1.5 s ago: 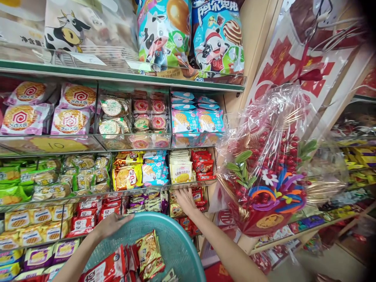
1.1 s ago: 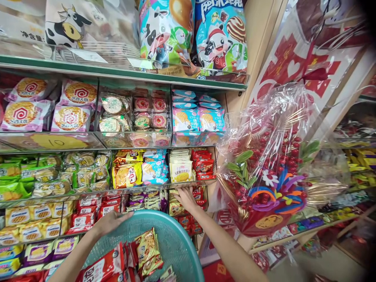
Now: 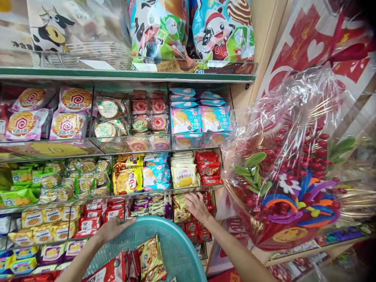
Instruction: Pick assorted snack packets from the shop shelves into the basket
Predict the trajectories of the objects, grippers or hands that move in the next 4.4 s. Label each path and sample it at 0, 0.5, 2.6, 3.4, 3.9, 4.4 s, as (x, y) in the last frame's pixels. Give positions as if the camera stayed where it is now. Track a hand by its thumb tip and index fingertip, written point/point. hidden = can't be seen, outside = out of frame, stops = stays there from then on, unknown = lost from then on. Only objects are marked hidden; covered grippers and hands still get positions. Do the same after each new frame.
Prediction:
teal plastic basket: (147, 259) (147, 260) outside outside outside outside
gold and red snack packet: (181, 204) (181, 204) (144, 268) (149, 281) outside outside
left hand: (136, 220)/(129, 235) (136, 220)/(127, 235) (131, 230)/(118, 242) (133, 228)/(121, 242) (132, 229)/(116, 241) (134, 233)/(116, 242)
right hand: (188, 203)/(183, 201) (187, 205)/(185, 202) (132, 255)/(139, 252) (129, 264)/(140, 265) (139, 269)/(149, 277) (143, 280)/outside

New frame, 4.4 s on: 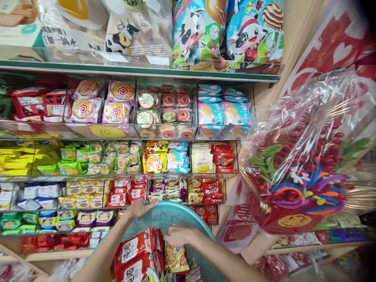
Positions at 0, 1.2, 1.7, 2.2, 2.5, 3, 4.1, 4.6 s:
teal plastic basket: (164, 252) hidden (169, 262) (172, 253) (171, 252) (167, 254) hidden (170, 258)
gold and red snack packet: (176, 257) hidden (175, 253) (179, 246) (178, 244) (175, 245) hidden (180, 241)
right hand: (168, 239)/(173, 246) (202, 187)/(196, 180) (195, 184)/(196, 177) (207, 187)/(210, 178) (199, 199)/(195, 192) (198, 198)/(195, 192) (198, 198)/(196, 195) (201, 196)/(201, 193)

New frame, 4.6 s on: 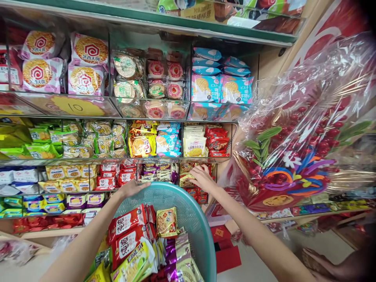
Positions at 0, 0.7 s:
right hand: (189, 180)/(190, 178) (167, 216)/(173, 202)

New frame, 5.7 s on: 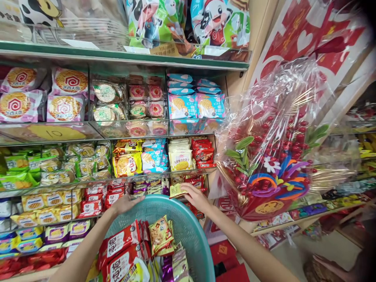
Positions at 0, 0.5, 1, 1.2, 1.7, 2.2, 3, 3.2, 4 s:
teal plastic basket: (154, 246) (154, 254) (153, 251) (151, 251) (152, 243) (148, 247) (144, 252) (145, 252) (148, 254)
gold and red snack packet: (178, 190) (169, 217) (157, 238) (154, 240) (154, 239) (150, 241) (146, 242) (147, 242) (151, 239)
left hand: (144, 197)/(138, 207) (145, 198)/(138, 208) (145, 202)/(135, 212) (143, 203)/(132, 211) (141, 203)/(132, 214) (136, 206)/(130, 217) (131, 209)/(122, 222) (132, 208)/(123, 221) (133, 206)/(123, 217)
right hand: (187, 194)/(179, 190) (172, 214)/(176, 217) (157, 236)/(167, 217) (147, 245)/(163, 220) (180, 199)/(180, 190) (182, 186)/(177, 183) (177, 183)/(173, 178) stops

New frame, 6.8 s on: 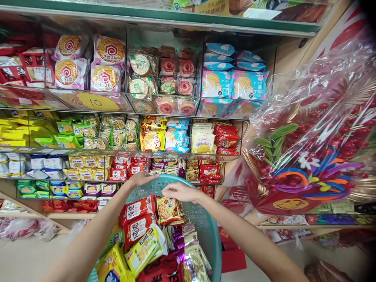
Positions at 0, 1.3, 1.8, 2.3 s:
right hand: (164, 194)/(161, 195) (163, 201)/(165, 199) (172, 237)/(159, 195) (179, 234)/(161, 196)

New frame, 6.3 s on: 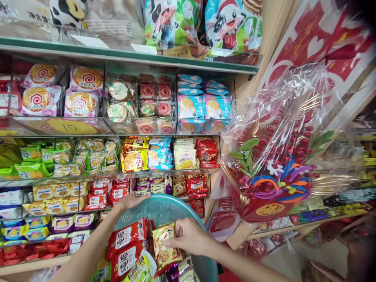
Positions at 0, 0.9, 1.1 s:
teal plastic basket: (157, 247) (153, 260) (155, 267)
gold and red snack packet: (166, 244) (162, 254) (154, 270)
right hand: (165, 245)/(178, 242) (167, 266)/(165, 222) outside/(132, 258)

